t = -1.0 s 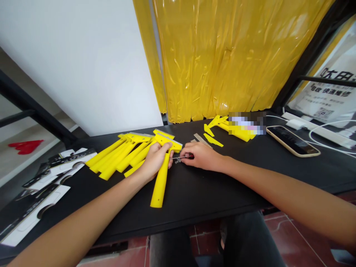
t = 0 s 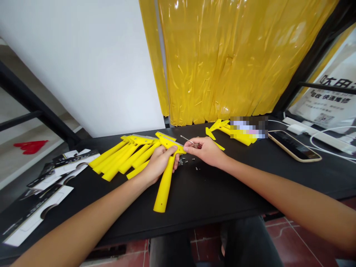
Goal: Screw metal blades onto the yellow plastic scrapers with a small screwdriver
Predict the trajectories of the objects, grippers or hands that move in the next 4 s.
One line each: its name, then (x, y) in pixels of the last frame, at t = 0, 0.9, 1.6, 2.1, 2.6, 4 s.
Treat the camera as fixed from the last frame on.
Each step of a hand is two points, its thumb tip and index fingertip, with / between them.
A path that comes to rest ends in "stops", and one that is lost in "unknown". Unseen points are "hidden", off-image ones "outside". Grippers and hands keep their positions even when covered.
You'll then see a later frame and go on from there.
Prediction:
yellow plastic scraper: (168, 171) (169, 174) (169, 174) (167, 170) (166, 163) (170, 158)
small red-handled screwdriver: (192, 143) (188, 147) (188, 144) (190, 145) (192, 141) (209, 116)
left hand: (179, 146)/(179, 159) (182, 149)/(180, 161) (183, 150)/(180, 161) (182, 151)/(180, 166) (180, 147)/(179, 137) (181, 139)/(175, 139)
right hand: (184, 149)/(184, 151) (183, 152)/(182, 154) (182, 154)/(185, 150) (185, 150)/(187, 156) (186, 150)/(189, 152) (208, 118)/(212, 117)

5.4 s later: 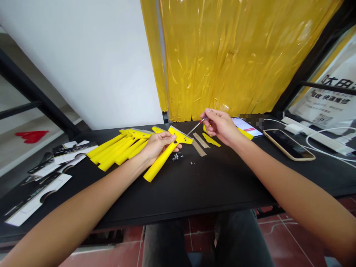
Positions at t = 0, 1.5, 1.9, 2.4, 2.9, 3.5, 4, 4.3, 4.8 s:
small red-handled screwdriver: (200, 122) (197, 121) (198, 121) (197, 122) (197, 122) (197, 121) (196, 124) (195, 126) (194, 127)
left hand: (177, 137)/(173, 138) (180, 139)/(178, 141) (179, 138)/(179, 142) (180, 139)/(179, 142) (180, 139)/(179, 140) (179, 138)/(179, 138) (180, 138)/(180, 141) stops
right hand: (205, 110)/(204, 119) (204, 112)/(200, 119) (204, 112)/(200, 120) (202, 113)/(199, 120) (202, 114)/(199, 120) (205, 113)/(199, 119) (205, 117)/(197, 122) (200, 122)/(195, 126) (199, 125)/(194, 126)

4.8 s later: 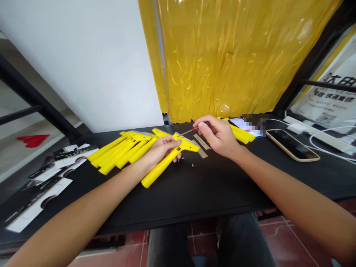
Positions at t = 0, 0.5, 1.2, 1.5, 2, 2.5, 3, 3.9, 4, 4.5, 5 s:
small red-handled screwdriver: (195, 129) (199, 125) stops
right hand: (200, 127)/(194, 128) (205, 113)/(201, 121) (205, 112)/(202, 120) (206, 113)/(203, 119) (207, 113)/(203, 120) (207, 114)/(203, 121) (206, 116)/(201, 124) (205, 117)/(200, 125) (205, 119)/(200, 126) (209, 116)/(202, 122) (209, 116)/(202, 123)

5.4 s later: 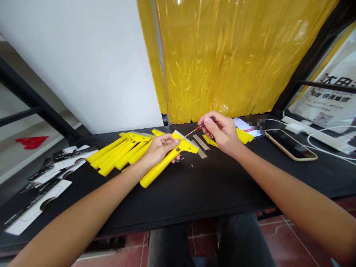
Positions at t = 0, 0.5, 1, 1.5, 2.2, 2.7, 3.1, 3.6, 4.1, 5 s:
yellow plastic scraper: (167, 159) (167, 157) (163, 155) stops
small red-handled screwdriver: (199, 128) (196, 129) (193, 129) (190, 134) stops
left hand: (182, 141)/(177, 144) (180, 139)/(175, 142) (175, 134)/(170, 138) (168, 131)/(165, 136) (170, 135)/(167, 137) (170, 135)/(167, 137) (170, 135)/(167, 137) (174, 137)/(168, 140) (170, 135)/(167, 137) (172, 134)/(167, 137)
right hand: (206, 120)/(200, 126) (198, 127)/(194, 129) (196, 125)/(199, 132) (188, 135)/(194, 139) (189, 132)/(195, 139) (190, 134)/(193, 135) (190, 135)/(192, 139) (192, 136)/(188, 137) (190, 132)/(194, 140) (189, 135)/(189, 136)

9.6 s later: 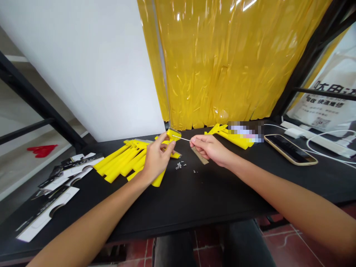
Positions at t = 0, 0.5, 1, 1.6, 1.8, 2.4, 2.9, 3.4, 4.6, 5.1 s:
yellow plastic scraper: (166, 159) (166, 157) (160, 155) (160, 156) (160, 156) (163, 155) (164, 155) (171, 165) (171, 174) (170, 172)
small red-handled screwdriver: (192, 141) (192, 143) (188, 154) (187, 159) (186, 159) (182, 166) (179, 167) (197, 143) (190, 153) (189, 142)
left hand: (176, 143)/(174, 139) (176, 146)/(173, 134) (170, 142)/(162, 127) (172, 147)/(162, 128) (172, 147)/(163, 128) (173, 147)/(172, 129) (174, 148)/(177, 136) (185, 149)/(187, 147) (191, 156)/(189, 163) (191, 158)/(188, 164)
right hand: (191, 140)/(193, 148) (191, 141)/(194, 147) (187, 161)/(187, 161) (186, 167)/(184, 163) (184, 167)/(180, 162) (178, 172)/(175, 166) (179, 169)/(178, 168) (193, 142)/(190, 141) (190, 150)/(184, 152) (185, 152)/(190, 151)

